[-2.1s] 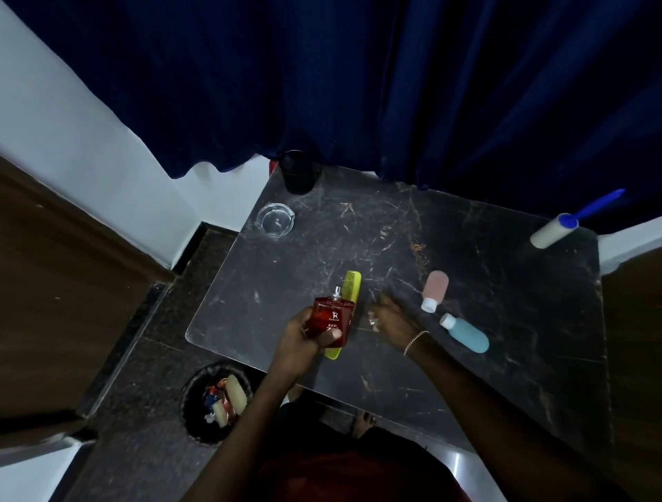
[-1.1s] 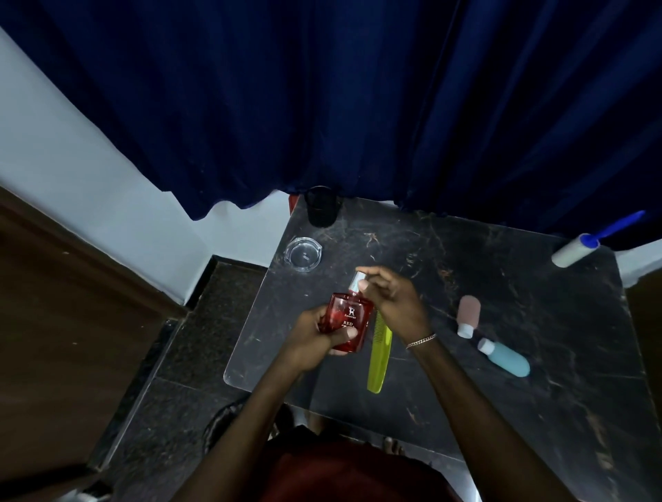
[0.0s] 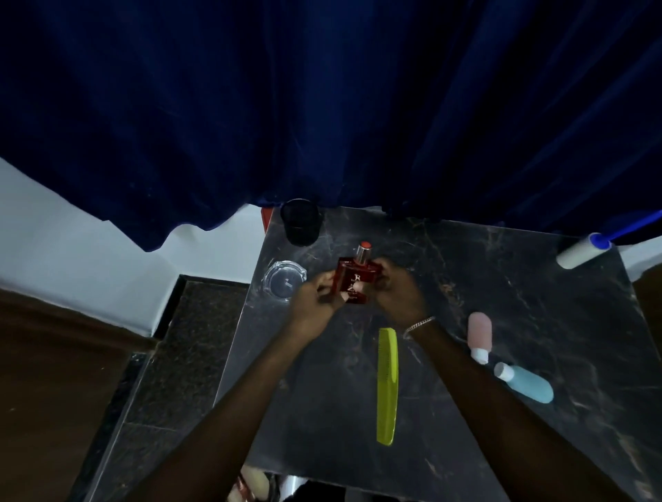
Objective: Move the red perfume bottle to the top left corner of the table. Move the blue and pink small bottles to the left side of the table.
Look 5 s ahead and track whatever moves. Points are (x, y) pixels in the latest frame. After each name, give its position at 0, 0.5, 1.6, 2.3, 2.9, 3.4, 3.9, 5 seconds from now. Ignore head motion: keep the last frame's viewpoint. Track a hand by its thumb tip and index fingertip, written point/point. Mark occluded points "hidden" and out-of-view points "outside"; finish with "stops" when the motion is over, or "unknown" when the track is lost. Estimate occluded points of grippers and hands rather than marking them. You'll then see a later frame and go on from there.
red perfume bottle: (356, 279) (353, 230) stops
silver perfume cap with red top: (363, 252) (356, 210) stops
small blue bottle: (525, 383) (525, 383) (525, 383) (525, 383) (525, 383) (534, 382) (514, 348) (351, 264)
left hand: (343, 297)/(340, 277) (349, 256)/(349, 222) (358, 247)/(347, 229) (417, 323)/(406, 286) (514, 386)/(505, 342) (519, 393)/(524, 366) (513, 357)/(511, 337) (345, 282)/(347, 262)
right hand: (358, 289)/(366, 272) (354, 234)/(358, 219) (368, 245)/(378, 214) (439, 328)/(453, 289) (520, 382)/(530, 349) (530, 395)/(527, 363) (512, 366)/(520, 328) (349, 270)/(354, 256)

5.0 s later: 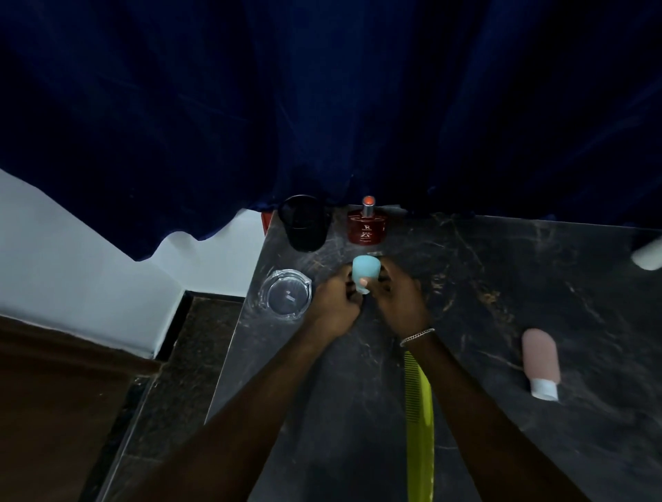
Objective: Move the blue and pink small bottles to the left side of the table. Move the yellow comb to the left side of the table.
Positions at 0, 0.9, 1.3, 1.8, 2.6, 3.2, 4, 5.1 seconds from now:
small pink bottle: (541, 362) (541, 362) (541, 362) (541, 362) (508, 345) (390, 318) (357, 315) (355, 315)
left hand: (358, 293)/(361, 269) (354, 297)/(336, 260) (429, 340)/(424, 296) (529, 353)/(518, 340) (498, 352)/(500, 344) (387, 328)/(375, 317) (346, 325)/(344, 312) (412, 423)/(413, 423)
right hand: (363, 278)/(369, 260) (377, 292)/(393, 247) (452, 334)/(467, 285) (567, 363)/(582, 331) (513, 362)/(513, 341) (399, 336)/(402, 323) (370, 327)/(372, 296) (432, 429)/(435, 412)

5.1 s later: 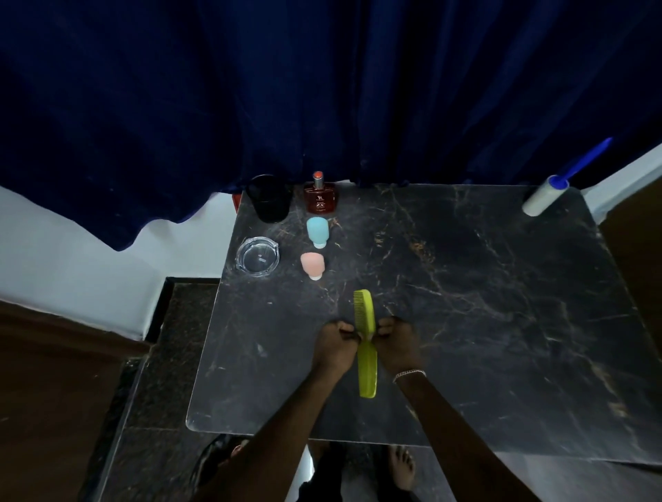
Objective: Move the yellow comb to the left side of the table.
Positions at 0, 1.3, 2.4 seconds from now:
yellow comb: (366, 343) (382, 236) (371, 230)
left hand: (359, 337)/(359, 338) (376, 250)/(376, 236) (374, 245)/(368, 247)
right hand: (374, 341)/(376, 330) (393, 242)/(390, 230) (389, 241)/(387, 237)

